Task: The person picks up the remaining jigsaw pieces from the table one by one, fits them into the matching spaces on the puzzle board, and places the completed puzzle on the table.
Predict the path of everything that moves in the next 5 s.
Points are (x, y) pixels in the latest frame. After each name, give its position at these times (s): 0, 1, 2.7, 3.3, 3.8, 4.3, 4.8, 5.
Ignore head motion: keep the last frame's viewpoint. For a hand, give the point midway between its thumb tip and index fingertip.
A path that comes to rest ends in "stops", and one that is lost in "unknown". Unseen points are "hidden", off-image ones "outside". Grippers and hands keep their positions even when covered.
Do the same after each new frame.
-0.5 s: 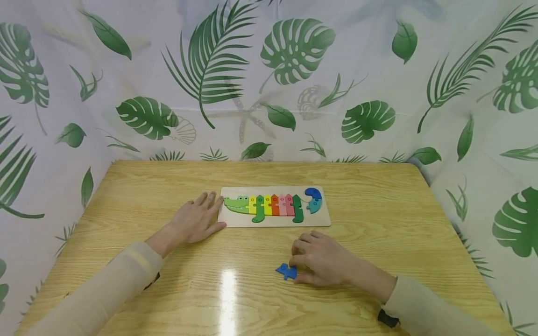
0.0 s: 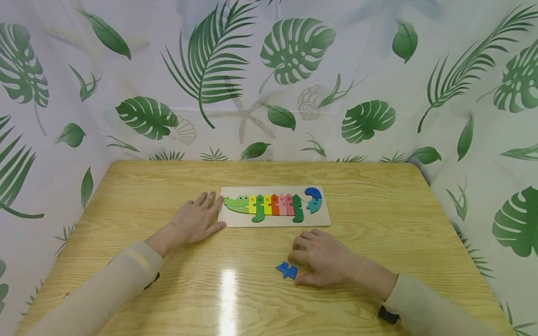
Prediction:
blue wooden jigsaw piece: (287, 271) (287, 270) (295, 260) (304, 240) (308, 230) (310, 222) (312, 215) (313, 213)
right hand: (298, 264) (292, 263) (300, 255) (309, 237) (312, 228) (314, 220) (315, 215) (315, 212)

